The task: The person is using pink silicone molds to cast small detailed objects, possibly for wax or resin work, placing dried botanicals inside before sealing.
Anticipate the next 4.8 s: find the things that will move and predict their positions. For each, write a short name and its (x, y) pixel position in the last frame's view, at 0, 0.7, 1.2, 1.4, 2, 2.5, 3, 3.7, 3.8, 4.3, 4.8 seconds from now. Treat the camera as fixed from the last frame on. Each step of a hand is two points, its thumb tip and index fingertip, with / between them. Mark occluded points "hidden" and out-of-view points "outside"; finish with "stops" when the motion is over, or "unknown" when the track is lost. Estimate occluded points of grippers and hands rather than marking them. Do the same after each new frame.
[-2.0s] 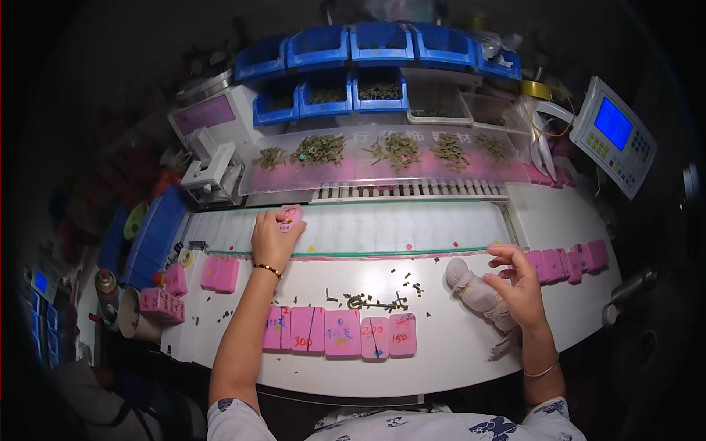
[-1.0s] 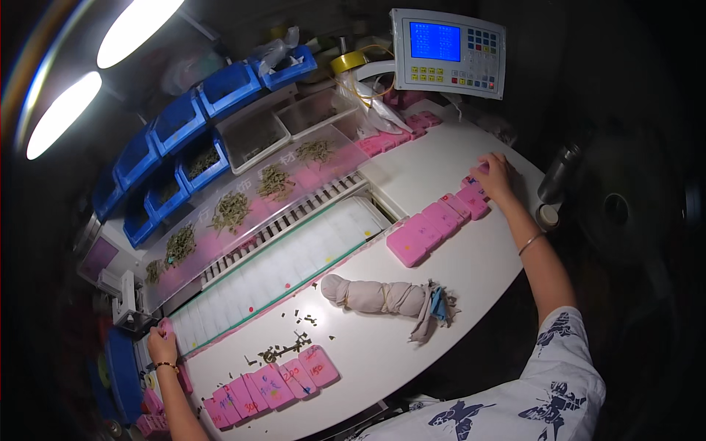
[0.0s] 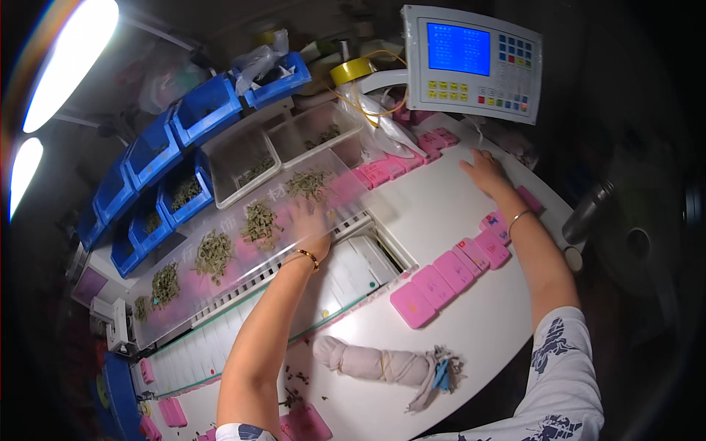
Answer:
row of pink silicone molds: (395, 165) (394, 175) (452, 203) (454, 212) (472, 230) (447, 255) (367, 340) stops
pink silicone mold: (178, 411) (178, 411) (178, 411) (178, 411) (178, 411) (178, 411) (175, 406) (237, 405) (254, 416) (262, 413) (246, 426)
left hand: (326, 218)/(320, 199) (353, 221)/(346, 201) (415, 258)/(408, 236) (418, 263)/(413, 242) (426, 286)/(428, 261) (407, 319)/(401, 290) (190, 405)/(174, 401) (270, 411)/(231, 371) (295, 425)/(250, 377) (289, 430)/(258, 376) (238, 390)/(247, 401)
right hand: (460, 166)/(469, 151) (445, 142)/(453, 138) (503, 169)/(501, 153) (502, 173)/(499, 161) (515, 181)/(519, 171) (493, 188)/(496, 177) (329, 260)/(324, 249) (282, 392)/(258, 362) (283, 428)/(251, 390) (290, 412)/(274, 377) (278, 440)/(261, 432)

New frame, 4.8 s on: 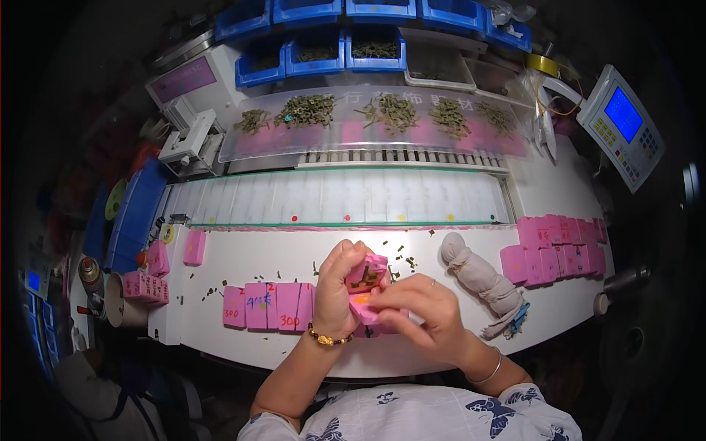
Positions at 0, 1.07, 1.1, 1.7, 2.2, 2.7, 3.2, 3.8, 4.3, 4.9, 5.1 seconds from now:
pink silicone mold: (366, 287) (374, 313) (378, 311) (389, 294) (366, 292) (345, 296) (379, 286) (378, 363) (306, 302) (350, 348) (287, 212)
tied cloth powder pouch: (483, 281) (483, 281) (483, 281) (483, 281) (483, 281) (483, 281) (467, 269) (434, 303) (462, 291) (490, 278) (490, 278)
small green wax casting: (368, 276) (406, 251) (407, 252) (399, 263) (408, 243) hidden hidden hidden hidden hidden hidden
left hand: (357, 245)/(355, 262) (382, 261)/(380, 246) (397, 271)/(389, 245) (392, 268)/(391, 263) (372, 260)/(366, 237) (346, 244)/(357, 245) (353, 235)/(388, 235) (364, 237)/(389, 222) (342, 225)/(364, 231) (365, 326)/(383, 275) (319, 221)/(307, 202)
right hand: (381, 317)/(375, 300) (422, 252)/(424, 245) (423, 250)/(425, 242) (431, 256)/(436, 260) (425, 238)/(425, 247) (471, 97)/(469, 94) (473, 282)/(454, 239) (427, 319)/(392, 288) (441, 266)/(434, 230) (404, 297)/(395, 262) (391, 274)/(396, 221)

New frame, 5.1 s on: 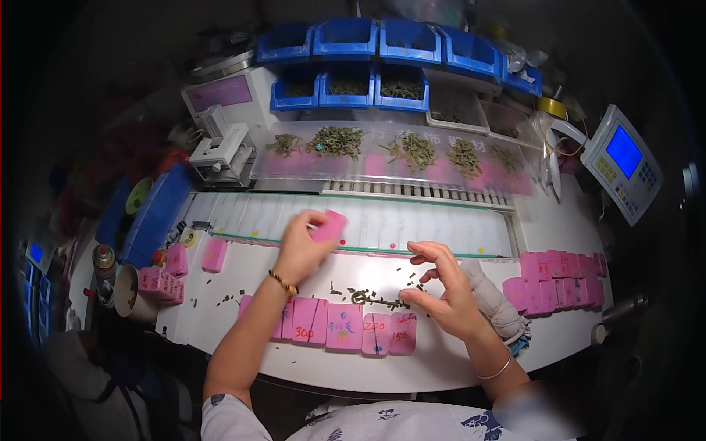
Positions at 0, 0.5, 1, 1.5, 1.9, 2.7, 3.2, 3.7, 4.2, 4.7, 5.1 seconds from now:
pink silicone mold: (328, 229) (262, 204) (262, 204) (262, 204) (262, 204) (262, 204) (262, 204) (262, 204) (262, 204) hidden hidden
pink silicone mold: (214, 255) (214, 247) (308, 264) (385, 304) (366, 297) (364, 299) (368, 341) (367, 341) (373, 337) (362, 344) (377, 340)
small green wax casting: hidden hidden hidden (373, 309) (357, 284) (378, 313) (383, 300) (382, 301) (388, 311) (384, 300) (393, 310)
left hand: (337, 244)/(327, 225) (231, 251)/(213, 241) (317, 289)/(300, 245) (383, 331)/(385, 268) (331, 263)/(354, 251) (344, 261)/(355, 273) (377, 312)/(383, 310) (375, 310)/(381, 309) (377, 315)/(380, 311) (379, 312)/(384, 312) (381, 313)/(387, 306)
right hand: (403, 295)/(411, 248) (402, 294)/(409, 254) (380, 316)/(382, 270) (394, 326)/(387, 287) (365, 339)/(371, 317) (386, 320)/(387, 312) (390, 321)/(392, 313) (391, 320)/(395, 312) (391, 323)/(397, 317) (393, 319)/(395, 312) (394, 312)/(396, 310)

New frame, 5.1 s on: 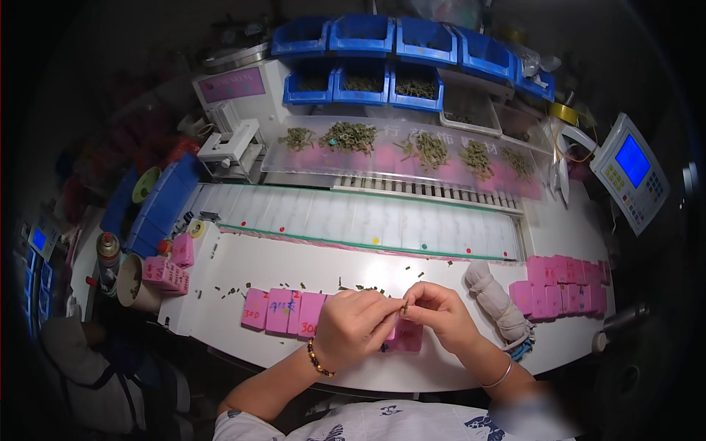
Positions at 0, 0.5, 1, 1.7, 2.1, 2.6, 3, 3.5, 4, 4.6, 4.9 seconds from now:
pink silicone mold: (388, 336) (311, 190) (298, 174) (406, 300) (396, 296) (385, 260) (418, 293) (378, 259) (363, 234) (357, 272) (316, 263)
pink silicone mold marked 150: (409, 336) (409, 336) (409, 336) (409, 336) (409, 336) (409, 336) (409, 336) (409, 336) (409, 335) (426, 328) (431, 315)
tied cloth powder pouch: (498, 306) (498, 306) (490, 300) (456, 309) (454, 312) (494, 300) stops
left hand: (391, 310)/(397, 303) (319, 161)/(320, 166) (293, 139)/(301, 151) (392, 241)/(419, 237) (400, 256)/(404, 235) (374, 233)/(390, 240) (407, 302)/(406, 279) (373, 279)/(368, 255) (362, 250)/(352, 229) (356, 288)/(348, 266) (314, 277)/(306, 262)
right hand: (403, 310)/(406, 308) (433, 298)/(438, 297) (479, 307)/(485, 270) (450, 325)/(420, 291) (448, 332)/(417, 302) (489, 302)/(482, 275) (420, 306)/(425, 286) (425, 299)/(435, 263) (395, 349)/(391, 311) (418, 348)/(418, 299) (421, 343)/(430, 289)

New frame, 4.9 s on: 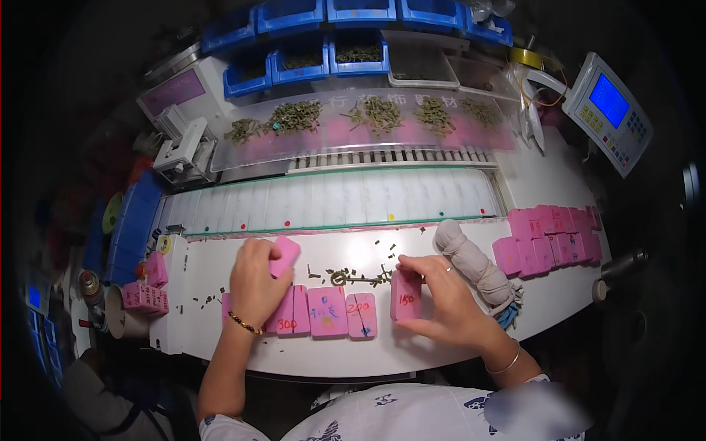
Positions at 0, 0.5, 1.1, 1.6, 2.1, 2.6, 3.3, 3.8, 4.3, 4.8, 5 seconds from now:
pink silicone mold marked 150: (406, 294) (392, 305) (380, 303) (389, 276) (400, 283) (399, 281) (391, 282) (375, 280) (374, 275) (371, 284) (378, 289)
small green wax casting: hidden hidden hidden (388, 274) (398, 285) (390, 279) (378, 272) (369, 267) (357, 254) (367, 254) (370, 267)
left hand: (286, 269)/(273, 256) (385, 306)/(395, 271) (385, 331)/(399, 265) (395, 299)/(380, 246) (390, 294)/(396, 256) (405, 294)/(391, 248) (387, 276)/(392, 256) (364, 259)/(374, 246) (337, 241)/(365, 230) (344, 233)/(388, 246) (358, 242)/(390, 258)
right hand: (405, 323)/(403, 264) (390, 335)/(403, 263) (385, 321)/(386, 279) (402, 286)/(397, 250) (413, 285)/(406, 270) (411, 290)/(405, 277) (403, 294)/(403, 278) (400, 300)/(396, 283) (400, 305)/(396, 279) (381, 324)/(379, 297) (425, 285)/(437, 251)

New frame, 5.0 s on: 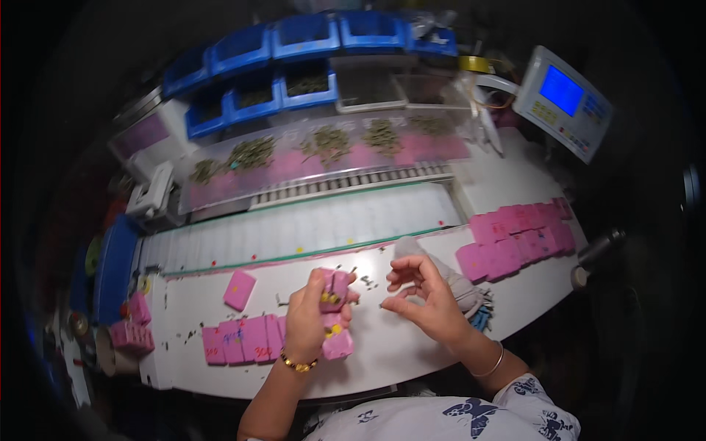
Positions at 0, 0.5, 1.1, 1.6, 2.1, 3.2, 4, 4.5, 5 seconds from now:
pink silicone mold marked 150: (335, 312) (324, 315) (317, 316) (350, 320) (356, 324) (329, 323) (353, 312) (305, 307) (288, 312)
tied cloth powder pouch: (450, 283) (450, 283) (450, 283) (450, 283) (450, 283) (450, 283) (413, 321) (366, 333) (386, 327)
small green wax casting: (331, 291) (323, 295) (317, 295) (345, 302) (352, 307) (371, 328) hidden hidden hidden
left hand: (315, 269)/(350, 280) (305, 272)/(341, 283) (298, 273)/(336, 281) (331, 276)/(363, 292) (336, 281)/(366, 296) (293, 283)/(331, 274) (322, 271)/(361, 262) (264, 294)/(293, 251) (239, 292)/(261, 256)
right hand: (385, 302)/(395, 268) (558, 152)/(564, 140) (563, 152)/(565, 136) (390, 289)/(382, 269) (362, 314)/(360, 301) (384, 305)/(382, 282) (383, 337)/(351, 316) (367, 347)/(328, 324) (376, 341)/(343, 318)

